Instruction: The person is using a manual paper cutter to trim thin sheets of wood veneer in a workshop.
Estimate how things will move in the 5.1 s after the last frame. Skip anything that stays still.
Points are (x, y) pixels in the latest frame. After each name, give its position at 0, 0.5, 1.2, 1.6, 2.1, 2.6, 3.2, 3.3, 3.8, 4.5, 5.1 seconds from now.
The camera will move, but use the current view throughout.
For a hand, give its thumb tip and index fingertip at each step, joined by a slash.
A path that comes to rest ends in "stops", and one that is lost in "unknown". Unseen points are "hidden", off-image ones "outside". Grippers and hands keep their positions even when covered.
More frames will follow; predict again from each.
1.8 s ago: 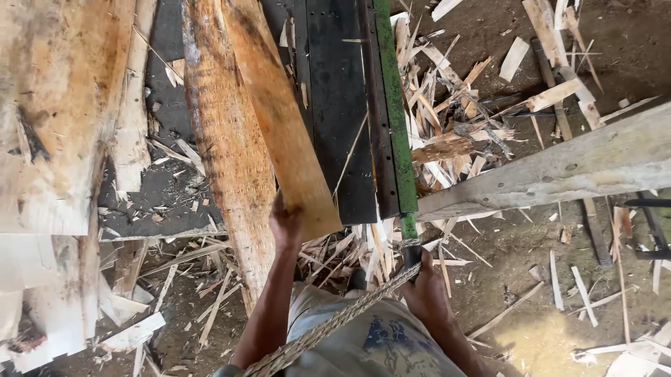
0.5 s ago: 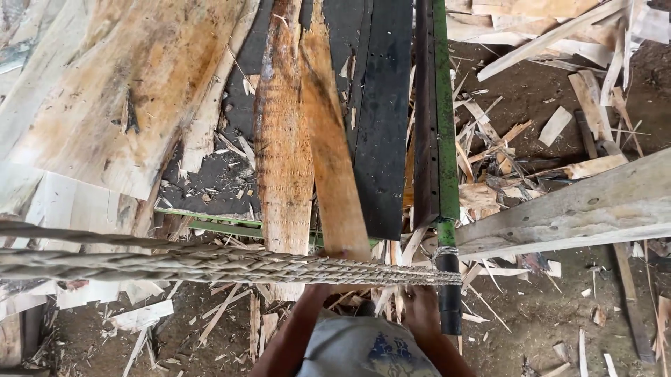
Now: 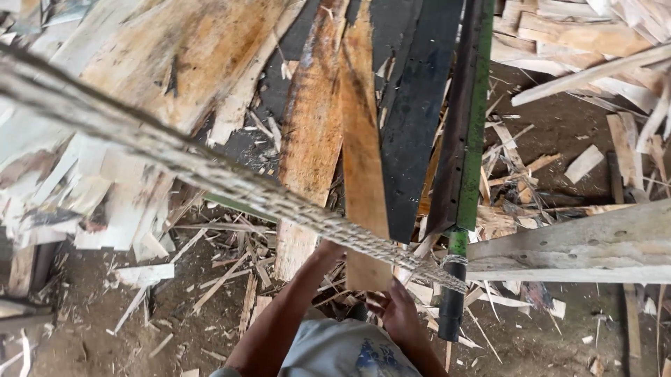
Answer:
straight orange-brown veneer strip: (362, 157) (330, 178) (160, 176) outside outside hidden hidden hidden hidden hidden hidden
tapered veneer sheet with split end: (311, 147) (311, 147) (311, 147) (311, 147) (311, 147) (311, 147) (328, 111) (328, 110) (376, 120) (369, 118) (363, 133)
left hand: (360, 238)/(359, 235) (319, 158)/(325, 155) (100, 167)/(105, 162) outside (169, 198)/(185, 195) (261, 255)/(270, 250) (280, 191)/(286, 187) (292, 175)/(294, 174) (367, 160)/(368, 135) (302, 211)/(315, 214) (312, 226)/(303, 200)
right hand: (377, 299)/(384, 277) (380, 336)/(388, 323) (327, 263)/(334, 246) (33, 160)/(61, 126) (220, 217)/(230, 199) (279, 245)/(311, 224) (280, 247)/(292, 227) (285, 247)/(292, 227) (332, 245)/(348, 221) (341, 264)/(349, 246) (414, 245)/(394, 241)

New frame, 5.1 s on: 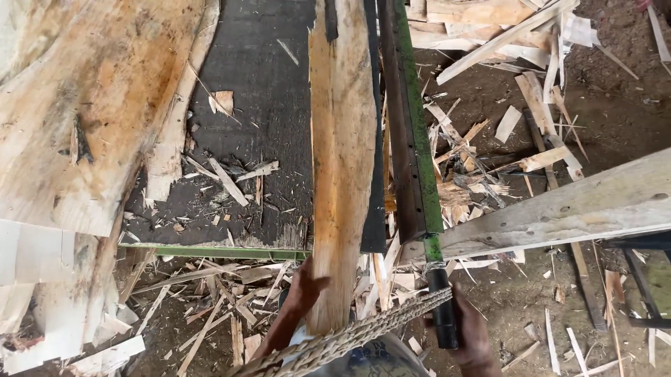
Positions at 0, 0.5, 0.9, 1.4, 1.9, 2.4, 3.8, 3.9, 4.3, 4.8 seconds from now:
tapered veneer sheet with split end: (343, 157) (350, 159) (352, 153) (343, 152) (336, 146) (345, 144) (295, 183) (292, 186) (302, 172) (293, 142)
green cutter blade arm with black handle: (413, 136) (415, 138) (411, 138) (410, 132) (404, 132) (393, 140) (403, 135) stops
thin veneer sliver: hidden hidden hidden hidden hidden hidden (359, 137) (357, 140) (343, 161) (359, 218)
braided rope: (351, 337) (386, 314) (382, 309) (384, 285) (398, 280) (344, 318) (329, 322) stops
left hand: (331, 279)/(311, 251) (335, 283)/(316, 257) (337, 279)/(325, 252) (339, 279)/(320, 254) (347, 270)/(325, 248) (345, 268)/(333, 250) (231, 363)/(231, 321) (229, 362)/(227, 323) (245, 334)/(251, 293) (257, 284)/(253, 251)
right hand: (450, 285)/(423, 279) (429, 314)/(440, 272) (426, 313)/(434, 273) (431, 302)/(438, 268) (430, 297)/(443, 271) (411, 302)/(416, 283) (338, 194)/(350, 192) (339, 195)/(343, 194) (329, 239)/(329, 245) (390, 329)/(395, 323)

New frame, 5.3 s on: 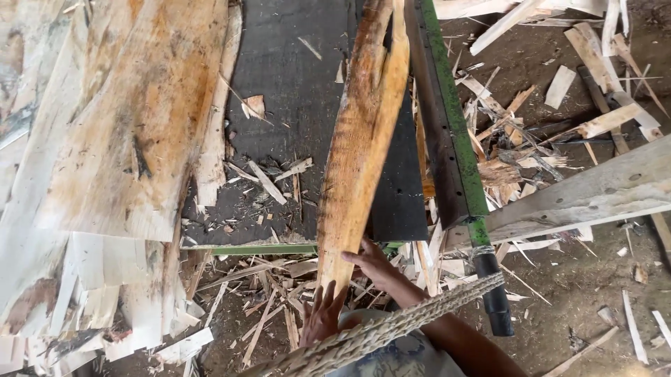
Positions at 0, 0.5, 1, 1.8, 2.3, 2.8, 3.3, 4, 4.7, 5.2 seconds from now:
tapered veneer sheet with split end: (359, 157) (344, 160) (346, 159) (320, 172) (331, 165) (331, 163) (313, 185) (307, 191) (242, 203) (171, 217)
braided rope: (393, 327) (393, 327) (393, 327) (393, 327) (393, 327) (393, 327) (427, 293) (434, 302) (455, 304) (455, 304)
left hand: (336, 302)/(333, 274) (312, 257)/(310, 241) (322, 250)/(311, 235) (279, 275)/(273, 263) (293, 257)/(287, 247) (296, 251)/(285, 237) (241, 292)/(239, 281) (275, 266)/(283, 245) unknown
right hand: (342, 255)/(355, 235) (348, 227)/(368, 213) (383, 255)/(380, 248) (429, 257)/(425, 252) (444, 259)/(434, 249) (503, 279)/(462, 249) (485, 284)/(476, 251) (484, 281)/(476, 258) (350, 184)/(374, 150) (256, 197)/(258, 185)

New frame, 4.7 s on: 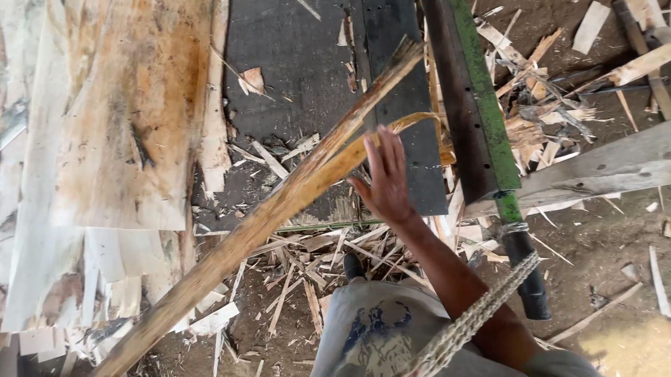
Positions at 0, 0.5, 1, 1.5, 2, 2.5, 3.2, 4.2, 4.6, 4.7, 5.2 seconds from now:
tapered veneer sheet with split end: (241, 193) (166, 214) (122, 156) (260, 79) (400, 119) (388, 103) (392, 93) (387, 94) (379, 99) (373, 98) (372, 106)
green cutter blade arm with black handle: (472, 94) (472, 94) (472, 94) (472, 94) (472, 94) (472, 94) (454, 87) (445, 98) (455, 94) (458, 93) (462, 87)
braided rope: (477, 316) (477, 316) (477, 316) (477, 316) (477, 316) (477, 316) (470, 291) (451, 293) (474, 288) (477, 284) (480, 271)
right hand: (352, 170)/(377, 131) (252, 190)/(254, 176) (323, 182)/(309, 114) (353, 226)/(363, 208) (403, 209)/(432, 191) (445, 217)/(449, 216) (490, 273)/(500, 220) (466, 270)/(488, 244) (483, 269)/(494, 244) (484, 264)/(495, 241) (484, 257)/(500, 245)

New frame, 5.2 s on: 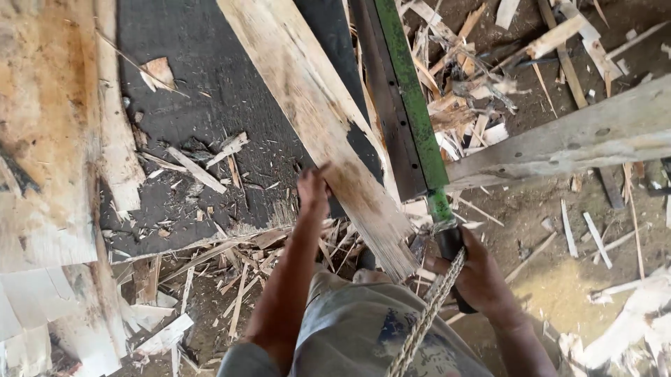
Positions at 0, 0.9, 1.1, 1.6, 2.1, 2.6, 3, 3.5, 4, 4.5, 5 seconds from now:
tapered veneer sheet with split end: (309, 94) (228, 141) (263, 206) (273, 204) (303, 213) (313, 211) (314, 215) (317, 210) (321, 199) (263, 209) (224, 186)
green cutter blade arm with black handle: (401, 89) (410, 101) (402, 111) (424, 115) (405, 112) (407, 111) (412, 106) (406, 110) (419, 102) (415, 92) (403, 87)
braided rope: (428, 314) (426, 327) (411, 333) (379, 349) (346, 336) (339, 335) (328, 328) (278, 308) (297, 294) (296, 313) (250, 303)
left hand: (326, 160)/(319, 161) (318, 192)/(304, 190) (356, 235)/(349, 230) (334, 231)/(332, 226) (375, 232)/(371, 230) (361, 231)/(363, 226) (362, 232)/(370, 237) (364, 229)/(361, 233) (382, 235)/(384, 238) (367, 250)/(366, 249) (283, 283)/(280, 277)
right hand: (433, 260)/(447, 245) (437, 263)/(447, 238) (430, 259)/(441, 235) (444, 256)/(460, 235) (429, 242)/(442, 230) (434, 241)/(447, 228) (436, 242)/(451, 224) (429, 242)/(434, 235) (436, 231)/(448, 227) (452, 244)/(453, 227) (382, 281)/(407, 250)

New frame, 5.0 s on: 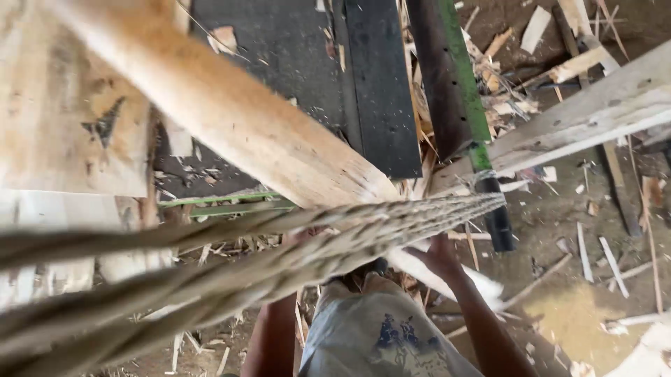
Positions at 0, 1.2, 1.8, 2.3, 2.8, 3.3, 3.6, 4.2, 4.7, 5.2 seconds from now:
tapered veneer sheet with split end: (273, 141) (374, 110) (384, 100) (381, 103) (379, 104) (371, 61) (374, 68) (362, 69) (360, 103) (335, 105)
green cutter blade arm with black handle: (449, 63) (449, 63) (431, 40) (423, 55) (421, 63) (420, 56) (418, 69) (432, 50) (422, 63) (420, 67)
braided rope: (283, 257) (283, 257) (331, 243) (427, 269) (415, 276) (403, 273) (427, 280) (435, 274) (393, 281) (346, 285)
left hand: (317, 238)/(312, 238) (369, 190)/(353, 176) (383, 193)/(372, 178) (389, 193)/(372, 178) (381, 176)/(365, 160) (363, 127)/(355, 109) (375, 121)/(359, 102) (360, 132)/(347, 117) (355, 192)/(344, 175) (306, 186)/(308, 174)
right hand: (412, 244)/(435, 217) (466, 212)/(455, 204) (461, 218)/(465, 193) (455, 222)/(458, 188) (458, 223)/(460, 193) (455, 227)/(465, 184) (457, 215)/(456, 202) (459, 214)/(466, 198) (453, 221)/(457, 210) (455, 219)/(463, 197)

